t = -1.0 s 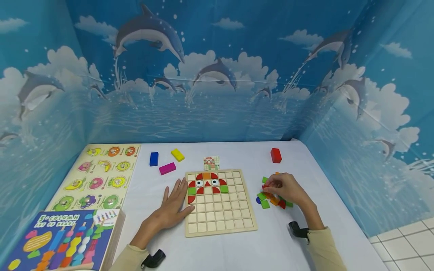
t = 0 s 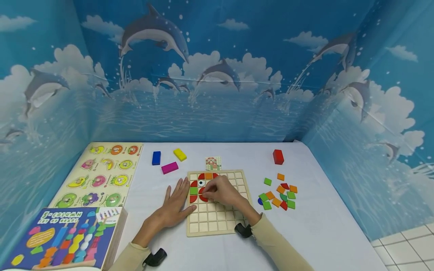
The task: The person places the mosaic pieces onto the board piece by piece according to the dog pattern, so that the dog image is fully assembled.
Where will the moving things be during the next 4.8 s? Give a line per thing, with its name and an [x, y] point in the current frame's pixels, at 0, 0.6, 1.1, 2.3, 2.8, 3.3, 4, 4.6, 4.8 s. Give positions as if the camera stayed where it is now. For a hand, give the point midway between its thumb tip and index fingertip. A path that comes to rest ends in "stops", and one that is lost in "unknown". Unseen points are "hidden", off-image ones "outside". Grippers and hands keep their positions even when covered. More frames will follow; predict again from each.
orange square tile: [270, 196] [270, 196] [270, 196] [270, 196] [270, 196] [270, 195] [253, 191] [213, 197] [211, 198]
right hand: [209, 195] [211, 199] [209, 194] [250, 188] [276, 192] [277, 196] [261, 189] [221, 194] [220, 195]

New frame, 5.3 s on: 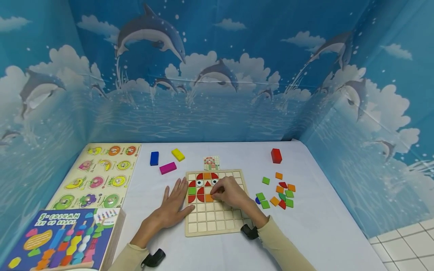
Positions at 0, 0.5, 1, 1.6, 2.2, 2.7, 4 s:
red quarter-circle tile: [283, 184] [283, 184] [283, 184] [283, 183] [286, 182] [276, 179] [218, 197]
right hand: [217, 196] [231, 192] [277, 183] [290, 185] [291, 186] [281, 185] [225, 196]

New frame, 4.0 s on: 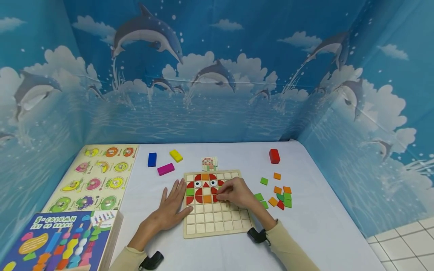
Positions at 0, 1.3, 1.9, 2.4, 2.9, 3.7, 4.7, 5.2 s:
red quarter-circle tile: [281, 205] [281, 205] [281, 205] [280, 204] [277, 200] [272, 197] [244, 194] [225, 196]
right hand: [223, 197] [238, 193] [277, 186] [286, 200] [284, 200] [278, 199] [252, 194] [232, 195]

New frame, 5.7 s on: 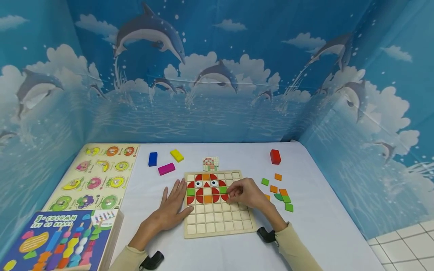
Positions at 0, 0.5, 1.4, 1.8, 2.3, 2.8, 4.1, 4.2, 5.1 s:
light green square tile: [286, 199] [286, 199] [286, 199] [286, 199] [287, 198] [286, 197] [209, 207] stops
right hand: [234, 197] [232, 191] [269, 184] [288, 190] [292, 198] [292, 199] [215, 205] [214, 205] [214, 208]

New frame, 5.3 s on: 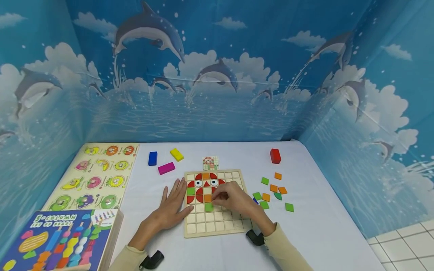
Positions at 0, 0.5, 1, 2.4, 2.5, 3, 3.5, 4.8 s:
orange square tile: [278, 176] [278, 176] [279, 175] [276, 177] [273, 177] [232, 193] [219, 205] [218, 207]
right hand: [218, 203] [265, 178] [285, 175] [284, 177] [281, 177] [240, 190] [226, 203] [259, 184]

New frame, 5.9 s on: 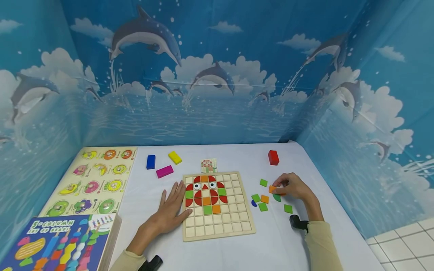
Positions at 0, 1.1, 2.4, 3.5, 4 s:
orange square tile: [273, 189] [248, 192] [225, 209] stops
right hand: [280, 189] [255, 189] [232, 206] [284, 198] [284, 198]

